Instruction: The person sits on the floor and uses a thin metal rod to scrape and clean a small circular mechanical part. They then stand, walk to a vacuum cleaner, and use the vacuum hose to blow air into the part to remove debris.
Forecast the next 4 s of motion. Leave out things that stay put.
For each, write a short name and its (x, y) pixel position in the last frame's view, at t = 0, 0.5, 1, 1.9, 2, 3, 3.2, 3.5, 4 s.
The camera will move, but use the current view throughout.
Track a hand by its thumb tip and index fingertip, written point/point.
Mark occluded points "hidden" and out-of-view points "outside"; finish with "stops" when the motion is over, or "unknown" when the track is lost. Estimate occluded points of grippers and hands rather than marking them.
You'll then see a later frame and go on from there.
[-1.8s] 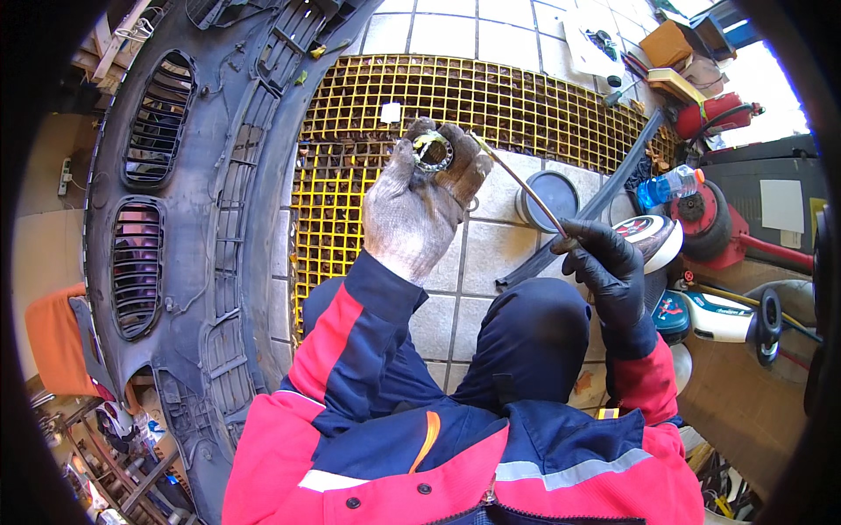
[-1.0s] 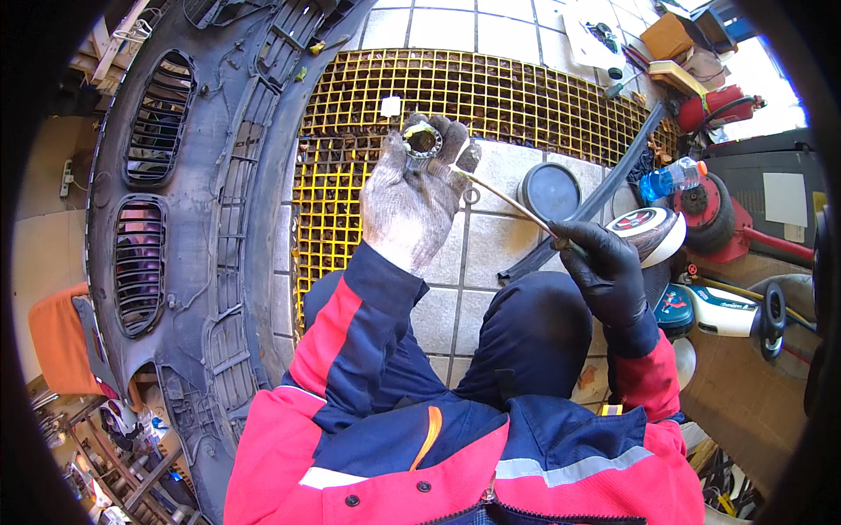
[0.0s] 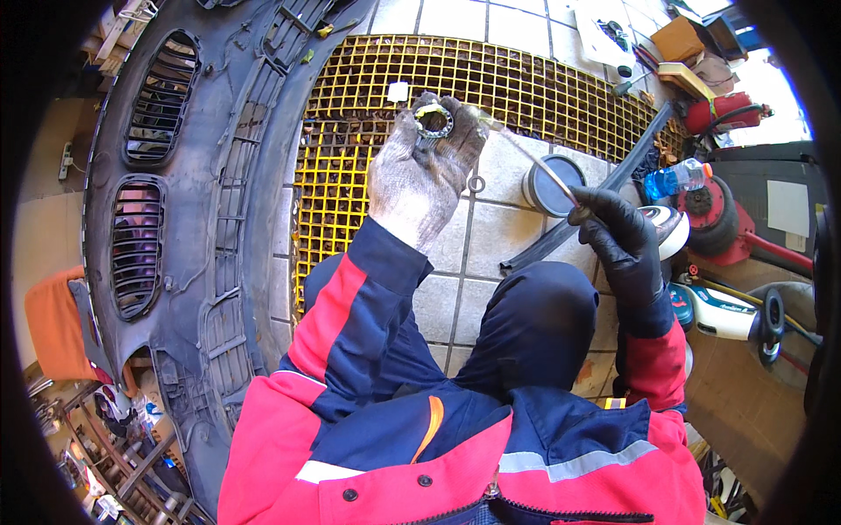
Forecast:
greasy round bearing cage: (434, 122) (477, 148) (488, 179) (553, 180) (554, 188) (543, 193) (541, 195) stops
long thin flathead screwdriver: (551, 175) (500, 109) (481, 148) (562, 144) (562, 154) (539, 162) (537, 163) (536, 163) (528, 167)
left hand: (392, 116)/(434, 100) (445, 135)/(479, 125) (460, 158)/(492, 154) (478, 172)/(498, 164) (479, 177)/(496, 166) (490, 191)/(495, 183) (493, 191)/(494, 179) (498, 195)/(500, 185) (506, 195)/(508, 189)
right hand: (582, 221)/(571, 193) (485, 179)/(497, 117) (488, 201)/(499, 156) (545, 194)/(565, 168) (547, 201)/(565, 173) (538, 206)/(555, 179) (535, 210)/(551, 181) stops

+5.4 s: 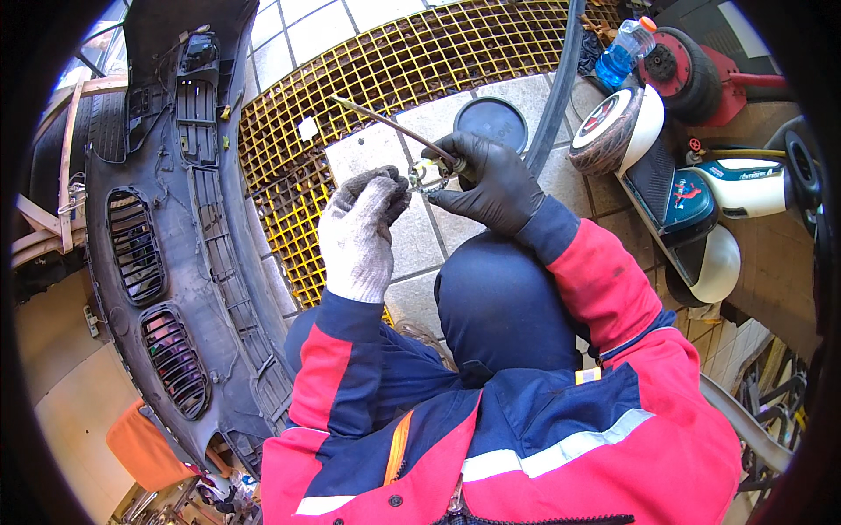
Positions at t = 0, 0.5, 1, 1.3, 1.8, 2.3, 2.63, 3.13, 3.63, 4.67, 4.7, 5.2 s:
greasy round bearing cage: (430, 175) (420, 190) (415, 191) (415, 198) (416, 200) (405, 181) (409, 182) (409, 182) (376, 177) (386, 182) stops
long thin flathead screwdriver: (414, 136) (400, 151) (383, 137) (370, 149) (375, 144) (422, 123) (414, 132) (430, 121) (472, 160) (465, 173) (465, 173) (473, 170)
left hand: (376, 184)/(381, 172) (375, 182)/(396, 167) (379, 179)/(398, 163) (378, 180)/(400, 161) (377, 183)/(397, 164) (369, 180)/(376, 154) (375, 181)/(388, 156) (370, 180)/(388, 158) (312, 173)/(353, 157) (329, 177)/(364, 160) (330, 178)/(364, 160) (348, 181)/(364, 160)
right hand: (428, 196)/(431, 156) (429, 217)/(416, 173) (409, 182)/(400, 161) (399, 182)/(392, 168) (398, 170)/(397, 162) (435, 178)/(428, 168) (432, 184)/(428, 177) (439, 173)/(430, 164) (508, 194)/(487, 165) (524, 186)/(490, 166) (523, 186)/(490, 166) (527, 190)/(499, 169)

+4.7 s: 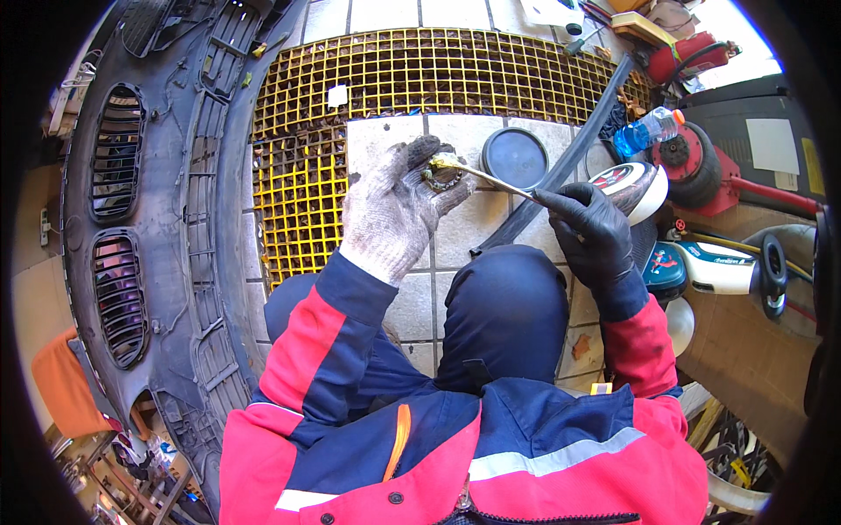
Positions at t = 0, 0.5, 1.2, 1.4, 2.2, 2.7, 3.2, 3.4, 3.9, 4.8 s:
left hand: (388, 147)/(430, 144) (404, 157)/(427, 143) (404, 160)/(420, 137) (404, 158)/(417, 139) (376, 139)/(423, 135) (371, 137)/(420, 139) (382, 141)/(424, 142) stops
right hand: (557, 217)/(541, 192) (557, 222)/(545, 196) (556, 227)/(546, 202) (556, 227)/(545, 204) (558, 235)/(545, 205) (567, 225)/(554, 201) (575, 212)/(560, 192) (572, 210)/(557, 190) (568, 210)/(553, 190) (562, 212)/(549, 190)

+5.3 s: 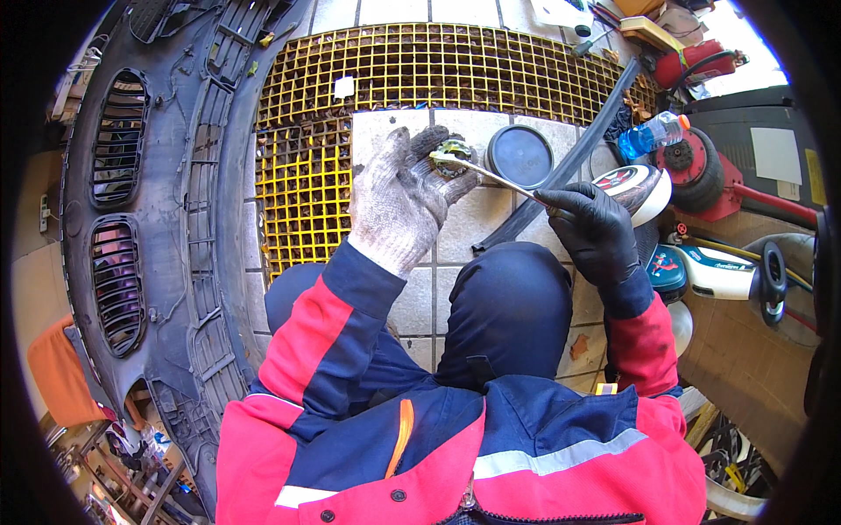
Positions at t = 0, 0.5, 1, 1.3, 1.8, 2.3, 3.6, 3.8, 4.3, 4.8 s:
long thin flathead screwdriver: (513, 186) (517, 191) (523, 191) (531, 190) (541, 181) (532, 188) (526, 185) (528, 182) (551, 170) (527, 183)
right hand: (555, 218)/(544, 197) (560, 219)/(548, 199) (569, 219)/(556, 199) (573, 218)/(562, 198) (573, 212)/(566, 192) (563, 228)/(552, 208) (556, 215)/(549, 193) (563, 207)/(553, 187) (586, 194)/(578, 178) (565, 212)/(558, 191)

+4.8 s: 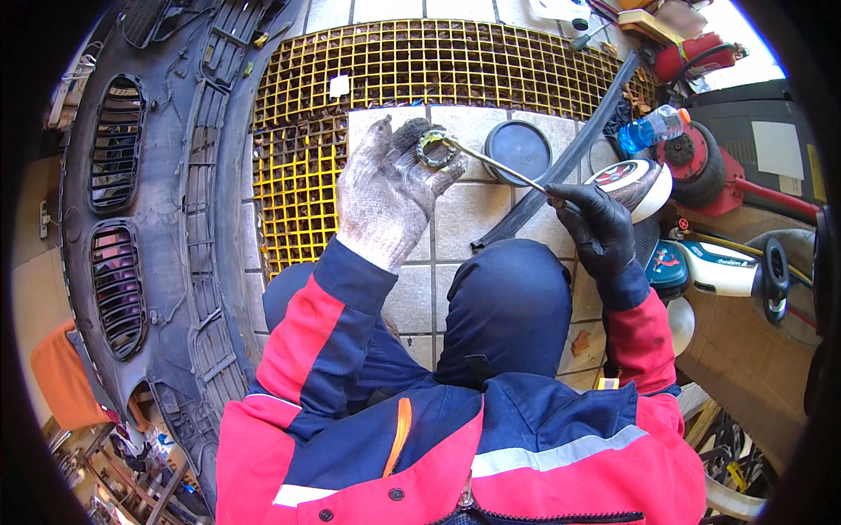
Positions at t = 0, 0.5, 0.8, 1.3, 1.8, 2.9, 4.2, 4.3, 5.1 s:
greasy round bearing cage: (438, 150) (337, 133) (344, 175) (335, 179) (384, 149) (385, 155) (389, 154) (390, 154) (382, 153)
long thin flathead screwdriver: (523, 180) (460, 163) (422, 152) (427, 125) (369, 107) (416, 101) (435, 185) (436, 192) (418, 197)
small metal ring: hidden (433, 166) (431, 165) (425, 148) (384, 146) (382, 151) hidden hidden hidden
left hand: (371, 122)/(423, 124) (261, 134)/(313, 111) (277, 170)/(325, 153) (268, 176)/(313, 157) (350, 159)/(366, 128) (368, 164)/(367, 129) (379, 165)/(369, 130) (381, 164)/(367, 129) (358, 158)/(366, 135)
right hand: (563, 208)/(555, 187) (464, 195)/(461, 182) (434, 173)/(429, 156) (409, 158)/(419, 152) (380, 165)/(383, 124) (395, 155)/(402, 153) (410, 162)/(405, 145) (415, 161)/(405, 143) (415, 160)/(401, 149)

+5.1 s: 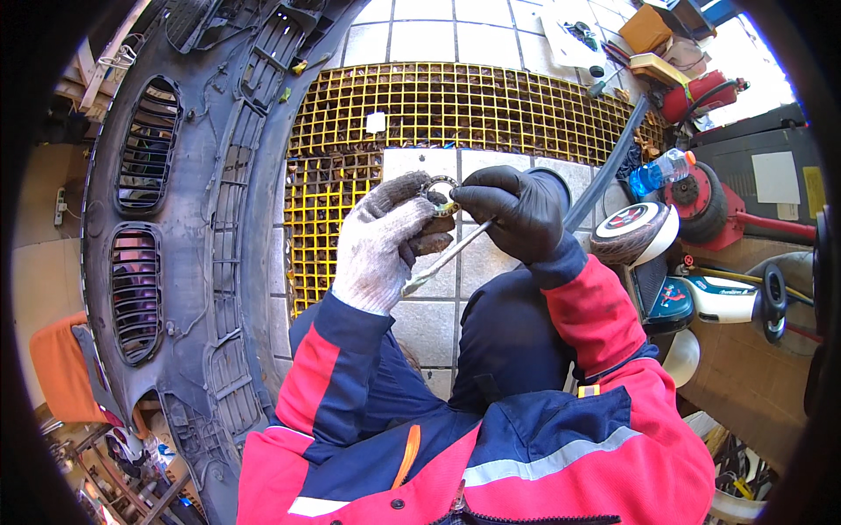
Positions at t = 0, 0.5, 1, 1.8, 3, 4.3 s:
greasy round bearing cage: (440, 196) (443, 201) (454, 207) (453, 208) (429, 191) (434, 195)
long thin flathead screwdriver: (470, 238) (496, 152) (493, 156) (491, 161) (529, 205) (532, 200)
left hand: (420, 198)/(423, 177) (425, 204)/(424, 184) (434, 210)/(437, 194) (431, 208)/(437, 194) (410, 194)/(410, 176) (416, 197)/(415, 183)
right hand: (467, 204)/(459, 194) (461, 187)/(453, 187) (464, 198)/(467, 201) (461, 198)/(464, 199) (559, 225)/(550, 198) (560, 222)/(551, 207)

